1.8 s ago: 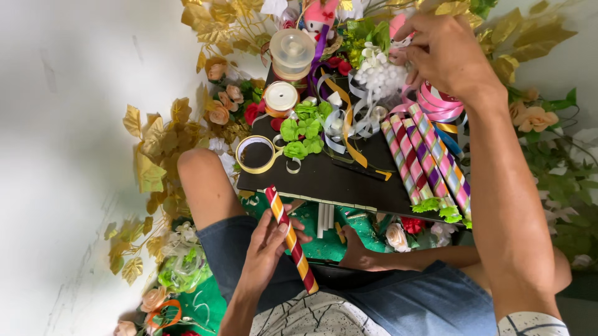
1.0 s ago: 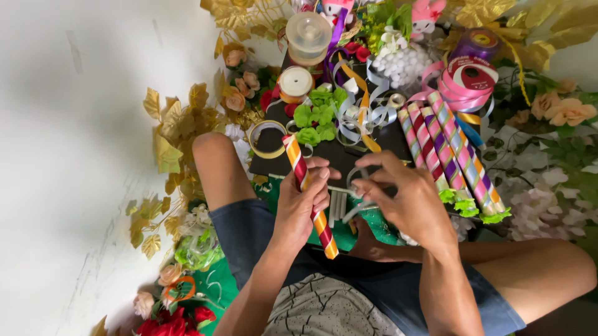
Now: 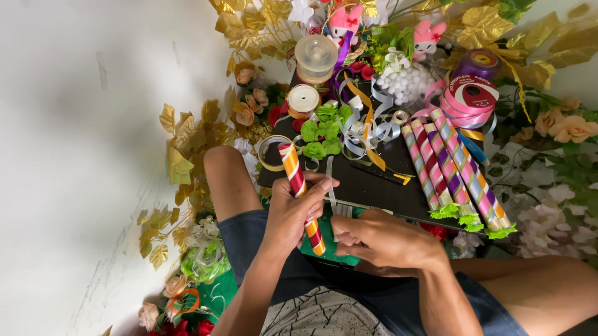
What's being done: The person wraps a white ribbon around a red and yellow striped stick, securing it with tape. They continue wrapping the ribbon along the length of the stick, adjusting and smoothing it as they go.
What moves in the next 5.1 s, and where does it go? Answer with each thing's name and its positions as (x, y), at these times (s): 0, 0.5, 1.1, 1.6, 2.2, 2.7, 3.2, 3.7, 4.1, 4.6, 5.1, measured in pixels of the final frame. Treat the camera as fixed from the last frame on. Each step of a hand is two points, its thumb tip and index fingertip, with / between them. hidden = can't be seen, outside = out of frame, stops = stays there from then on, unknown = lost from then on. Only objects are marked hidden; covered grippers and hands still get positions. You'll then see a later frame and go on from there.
red and yellow striped stick: (303, 199) (329, 220) (328, 196) (345, 234) (336, 256) (340, 270) (342, 277) (341, 277) (342, 278) (339, 276) (335, 280)
thin white ribbon strip: (332, 187) (363, 205) (345, 213) (330, 219) (328, 228) (331, 248) (331, 253) (331, 238) (331, 238) (327, 237) (318, 239)
left hand: (333, 185)/(336, 184) (362, 217)/(365, 218) (319, 178)/(336, 174) (335, 211)/(350, 200) (332, 233)/(346, 222) (337, 248)/(347, 236) (336, 256)/(340, 224) (332, 241)/(343, 222) (332, 241)/(344, 224) (333, 243)/(339, 223) (322, 244)/(332, 229)
right hand: (350, 250)/(339, 240) (368, 184)/(364, 191) (352, 272)/(344, 276) (339, 197)/(338, 191) (336, 216)/(336, 220) (338, 231)/(339, 233) (335, 238)/(338, 241) (335, 241)/(339, 243) (337, 240)/(340, 242) (343, 230)/(343, 230) (386, 213)/(380, 220)

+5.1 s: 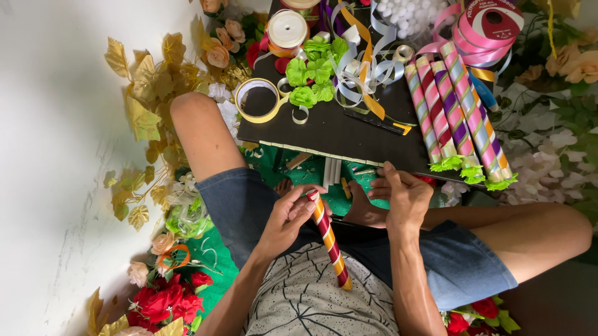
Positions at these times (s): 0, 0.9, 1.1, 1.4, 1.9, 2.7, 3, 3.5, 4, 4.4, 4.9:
red and yellow striped stick: (330, 240) (333, 241) (333, 241) (333, 241) (334, 241) (336, 241) (336, 242) (338, 244) (343, 250) (342, 245) (341, 206)
thin white ribbon strip: (311, 198) (316, 201) (317, 201) (320, 199) (321, 200) (322, 200) (322, 200) (324, 201) (332, 210) (328, 195) (322, 177)
left hand: (315, 203)/(326, 186) (320, 207)/(330, 187) (320, 206)/(329, 188) (321, 206)/(329, 187) (324, 205)/(333, 187) (328, 209)/(339, 192) (332, 211)/(339, 197) (333, 213)/(343, 205) (338, 223)/(347, 207) (334, 208)/(343, 193) (322, 185)/(322, 167)
right hand: (385, 166)/(378, 173) (330, 204)/(330, 208) (330, 205)/(330, 207) (328, 205)/(330, 207) (328, 204)/(330, 208) (342, 199)/(338, 194) (331, 198)/(332, 201) (338, 190)/(342, 180) (342, 192)/(326, 191) (332, 197)/(327, 173) (339, 220)/(332, 222)

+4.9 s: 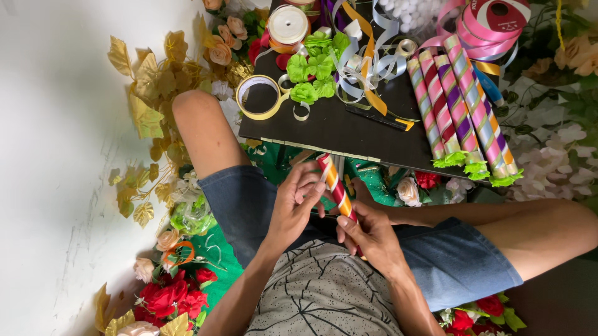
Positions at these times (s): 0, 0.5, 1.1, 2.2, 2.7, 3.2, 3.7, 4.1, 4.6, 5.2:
red and yellow striped stick: (343, 203) (350, 203) (350, 206) (345, 207) (347, 206) (350, 206) (350, 209) (345, 205) (340, 185) (345, 188)
thin white ribbon strip: (323, 175) (331, 173) (331, 173) (328, 178) (332, 178) (335, 180) (334, 182) (335, 186) (330, 190) (324, 194)
left hand: (323, 183)/(323, 164) (328, 184)/(331, 189) (328, 185)/(330, 191) (326, 184)/(329, 190) (331, 185)/(334, 191) (332, 188)/(337, 193) (331, 189)/(336, 193) (336, 190)/(338, 196) (314, 182)/(307, 158) (317, 185)/(316, 189)
right hand: (340, 218)/(333, 219) (347, 214)/(338, 213) (348, 214)/(346, 213) (345, 219)/(338, 214) (349, 213)/(341, 212) (353, 212)/(342, 212) (354, 213)/(337, 211) (348, 195)/(336, 187) (337, 193)/(340, 173) (335, 196)/(349, 163)

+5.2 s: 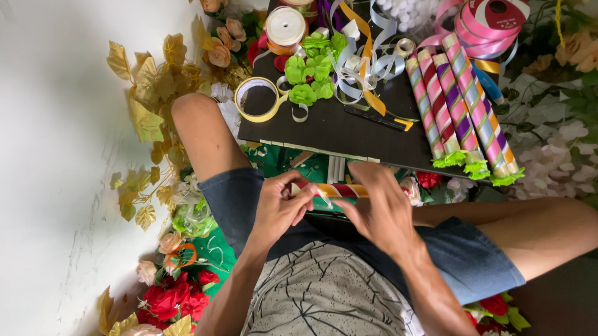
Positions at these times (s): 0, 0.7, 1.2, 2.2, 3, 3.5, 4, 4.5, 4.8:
red and yellow striped stick: (344, 190) (355, 179) (360, 175) (366, 181) (364, 183) (370, 185) (363, 184) (337, 164) (334, 163)
thin white ribbon strip: (323, 196) (324, 192) (334, 191) (344, 192) (344, 193) (350, 202) (348, 195) (344, 186) (346, 184)
left hand: (316, 187)/(315, 191) (312, 178)/(313, 186) (314, 176)/(314, 189) (323, 180)/(331, 200) (324, 182)/(331, 204) (329, 185)/(334, 215) (335, 193)/(341, 179) (312, 182)/(311, 165) (311, 184)/(310, 165)
right hand: (334, 198)/(347, 165) (334, 198)/(329, 200) (345, 197)/(348, 200) (352, 194)/(357, 195) (352, 194)/(358, 195) (355, 193)/(364, 197) (349, 193)/(355, 197) (363, 196)/(365, 197) (372, 190)/(372, 191)

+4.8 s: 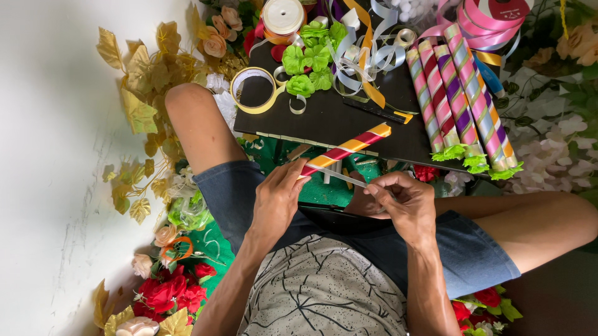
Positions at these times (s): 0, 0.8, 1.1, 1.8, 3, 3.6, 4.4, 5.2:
red and yellow striped stick: (333, 156) (341, 163) (346, 165) (351, 172) (369, 194) (378, 205) (355, 179) (346, 176)
thin white ribbon strip: (344, 177) (350, 178) (352, 180) (358, 182) (384, 201) (399, 216) (362, 184) (368, 181)
left hand: (309, 177)/(308, 157) (318, 189)/(320, 173) (322, 193)/(325, 176) (324, 197)/(335, 190) (336, 216)/(357, 232) (346, 228)/(368, 251) (348, 194)/(350, 172) (342, 191)/(342, 169)
right hand: (370, 183)/(370, 184) (376, 180)/(378, 182) (378, 180)/(379, 180) (380, 180)/(381, 180) (381, 187)/(388, 190) (401, 196)/(403, 196) (375, 192)/(377, 193) (394, 182)/(391, 184)

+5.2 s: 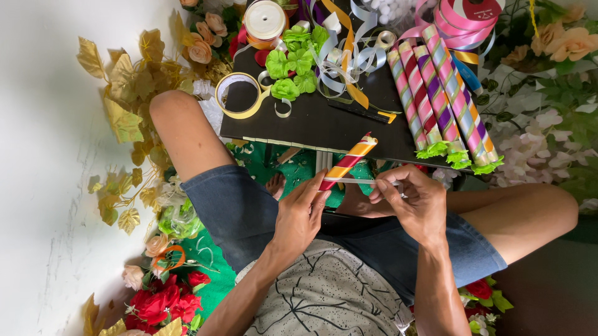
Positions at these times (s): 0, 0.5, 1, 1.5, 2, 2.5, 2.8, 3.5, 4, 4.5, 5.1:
red and yellow striped stick: (332, 177) (334, 179) (337, 186) (340, 191) (342, 196) (347, 204) (350, 210) (332, 195) (322, 190) (321, 195) (327, 206)
thin white ribbon strip: (353, 181) (354, 180) (357, 181) (360, 182) (361, 185) (364, 188) (366, 193) (348, 185) (355, 178) stops
left hand: (329, 192)/(328, 171) (329, 195)/(332, 175) (331, 198)/(339, 179) (334, 202)/(344, 187) (337, 207)/(350, 195) (337, 209)/(359, 206) (337, 216)/(361, 219) (338, 197)/(342, 173) (326, 195)/(328, 171) (325, 198)/(328, 173) (335, 204)/(341, 179)
right hand: (378, 181)/(376, 183) (378, 179)/(376, 181) (378, 178)/(375, 180) (379, 178)/(376, 180) (377, 178)/(375, 180) (375, 180)/(375, 182) (376, 185)/(379, 190) (353, 181)/(355, 185) (382, 177)/(380, 180) stops

